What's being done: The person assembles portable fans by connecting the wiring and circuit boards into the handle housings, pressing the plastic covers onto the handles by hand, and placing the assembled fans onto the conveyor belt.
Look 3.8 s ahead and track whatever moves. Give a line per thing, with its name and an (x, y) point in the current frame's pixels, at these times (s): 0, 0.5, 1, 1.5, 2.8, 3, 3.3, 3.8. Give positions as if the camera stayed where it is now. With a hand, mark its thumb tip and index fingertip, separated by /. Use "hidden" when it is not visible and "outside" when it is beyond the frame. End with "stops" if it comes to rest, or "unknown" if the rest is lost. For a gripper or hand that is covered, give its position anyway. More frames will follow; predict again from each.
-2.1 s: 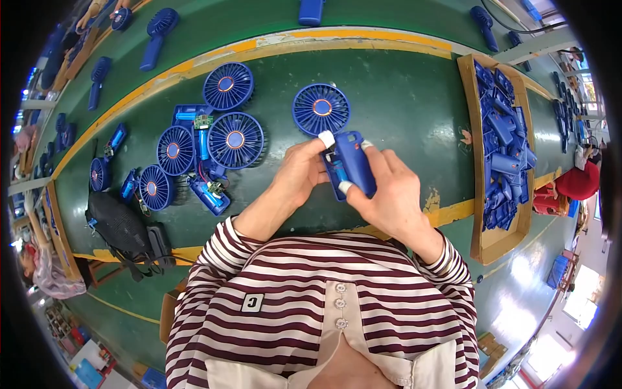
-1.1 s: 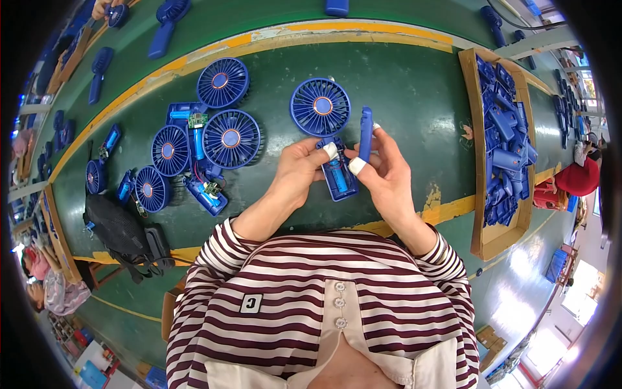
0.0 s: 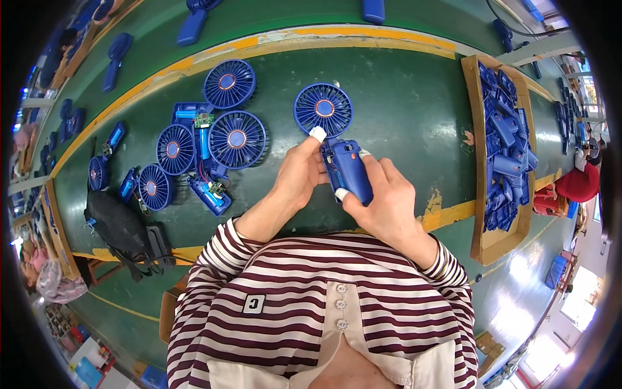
blue handheld fan: (330, 138) (332, 137) (331, 137) (314, 127) (353, 42) (368, 2) (407, 1) (407, 1)
blue plastic handle cover: (352, 171) (340, 167) (339, 170) (329, 162) (365, 64) (376, 14) (415, 12) (415, 12)
blue handheld fan: (223, 99) (223, 99) (223, 99) (223, 99) (223, 99) (223, 99) (223, 99) (223, 117)
left hand: (317, 133)/(337, 140) (318, 132)/(339, 141) (335, 143)/(343, 146) (333, 137)/(339, 138) (336, 146)/(339, 130) (345, 149)/(350, 144) (352, 144)/(355, 138) (357, 156)/(356, 145)
right hand: (352, 191)/(367, 156) (337, 189)/(352, 155) (338, 189)/(351, 157) (338, 169)/(344, 157) (368, 72)/(375, 57) (372, 18)/(394, 1) (257, 71)/(262, 37) (225, 114)/(234, 61)

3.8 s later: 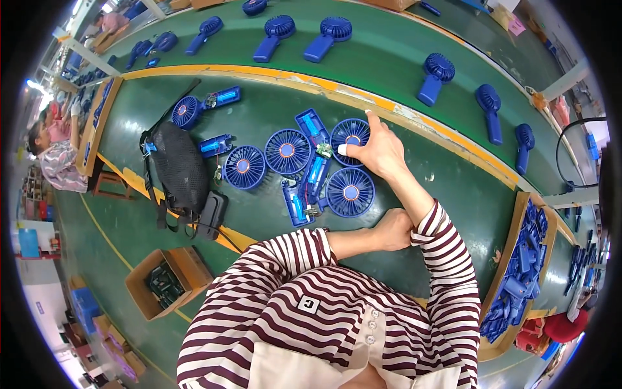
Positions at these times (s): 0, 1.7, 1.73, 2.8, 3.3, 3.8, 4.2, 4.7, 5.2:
blue handheld fan: (338, 149) (436, 215) (435, 214) (426, 199) (425, 204) (437, 184) (430, 193) (426, 220) (424, 222)
left hand: (418, 235)/(421, 227) (428, 228)/(429, 224) (426, 228)/(429, 225) (430, 210)/(425, 211) (431, 215)/(425, 214) (443, 184)/(441, 196) (437, 191)/(436, 204) (421, 220)/(423, 230) (420, 219)/(421, 230)
right hand: (347, 150)/(373, 112) (472, 205)/(470, 193) (471, 204)/(468, 192) (523, 285)/(550, 249) unknown

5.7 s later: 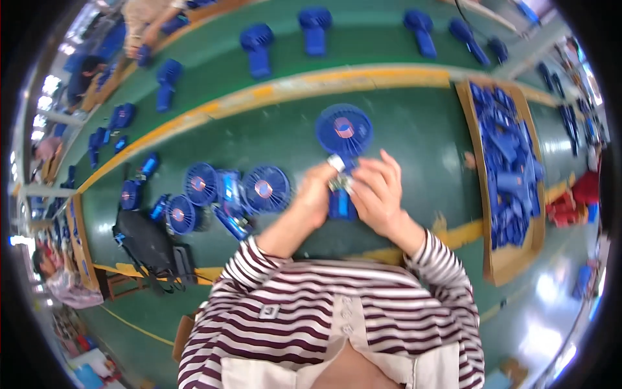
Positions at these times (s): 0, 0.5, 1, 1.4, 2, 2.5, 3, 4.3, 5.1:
left hand: (338, 163)/(350, 160) (339, 170)/(350, 170) (334, 163)/(348, 163) (334, 162)/(349, 165) (335, 165)/(349, 167) (335, 165)/(348, 169) (333, 169)/(343, 172) (343, 181)/(351, 181) (343, 176)/(350, 175)
right hand: (355, 191)/(354, 183) (361, 188)/(361, 183) (367, 177)/(361, 169) (366, 173)/(360, 168) (367, 175)/(361, 171) (363, 185)/(359, 178) (359, 188)/(357, 179) (358, 190)/(360, 186) (360, 184)/(362, 180)

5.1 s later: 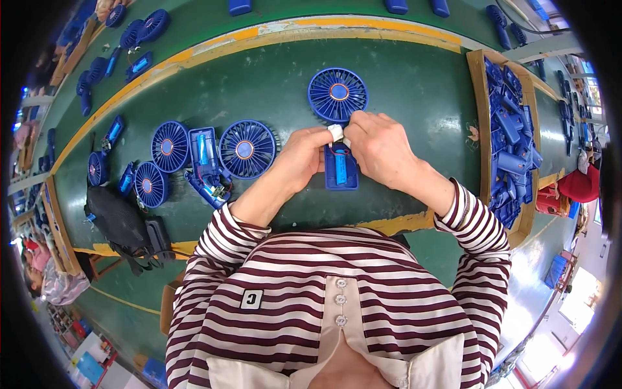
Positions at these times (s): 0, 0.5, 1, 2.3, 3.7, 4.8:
blue handheld fan: (339, 124) (321, 101) (331, 107) (321, 117) (333, 118) (329, 112)
left hand: (335, 136)/(343, 135) (331, 115)/(336, 109) (337, 122)/(339, 113) (321, 123)/(330, 122) (319, 113)/(343, 123) (339, 123)/(346, 122)
right hand: (355, 146)/(358, 142) (366, 145)/(368, 108) (370, 148)/(369, 111) (503, 123)/(503, 121) (345, 169)/(360, 137) (341, 157)/(362, 138)

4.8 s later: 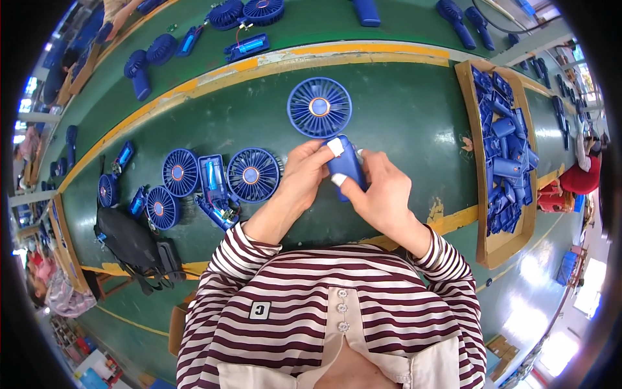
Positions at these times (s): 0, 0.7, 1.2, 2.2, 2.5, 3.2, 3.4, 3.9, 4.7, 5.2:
blue handheld fan: (329, 136) (322, 138) (331, 132) (132, 89) (146, 78) stops
blue plastic handle cover: (346, 168) (337, 171) (345, 164) (135, 104) (146, 94) stops
blue fan head wired to open handle: (253, 29) (253, 29) (253, 29) (253, 29) (313, 7) (323, 29) (326, 94) (349, 152) stops
blue handle housing with battery: (190, 41) (190, 41) (190, 41) (190, 41) (207, 40) (241, 41) (205, 85) (144, 175) (175, 144) (177, 140)
left hand: (338, 146)/(345, 144) (338, 148)/(344, 138) (351, 155)/(352, 133) (160, 51)/(146, 50) (264, 18)/(250, 6) (276, 17)/(278, 15) (244, 49)/(249, 44) (150, 149)/(151, 143) (152, 134)/(149, 121) (175, 151)/(170, 135)
right hand: (342, 178)/(361, 158) (339, 175)/(340, 169) (344, 169)/(343, 154) (344, 137)/(340, 127) (314, 50)/(319, 24) (336, 52)/(344, 46) (339, 137)/(347, 111) (351, 205)/(354, 171) (373, 166)/(382, 141) (376, 77)/(384, 65)

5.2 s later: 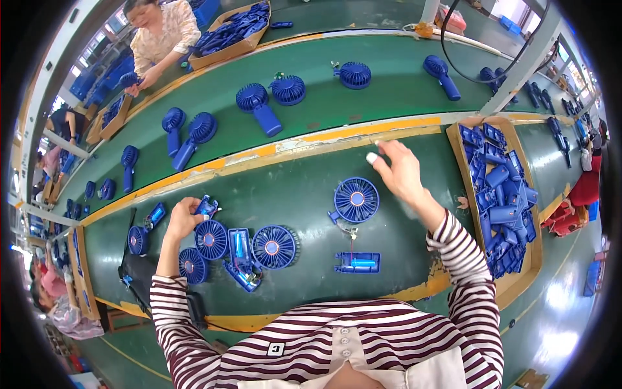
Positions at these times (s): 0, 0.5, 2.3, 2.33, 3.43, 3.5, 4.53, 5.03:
blue handle housing with battery: (205, 209) (182, 198) (217, 178) (218, 178) (224, 185) (223, 188) (232, 186) (294, 197)
round blue fan head: (355, 75) (358, 73) (384, 80) (385, 80) (385, 78) (387, 76) (409, 74) (412, 69)
left hand: (203, 219)/(198, 204) (184, 199)/(182, 191) (223, 178)/(217, 167) (224, 178)/(218, 168) (228, 186)/(223, 175) (229, 185)/(223, 175) (237, 186)/(232, 177) (296, 204)/(299, 186)
right hand: (372, 159)/(379, 146) (361, 87)/(373, 69) (379, 88)/(404, 73) (379, 87)/(405, 72) (394, 70)/(390, 75) (394, 68)/(395, 73) (405, 81)/(422, 69) (309, 182)/(301, 175)

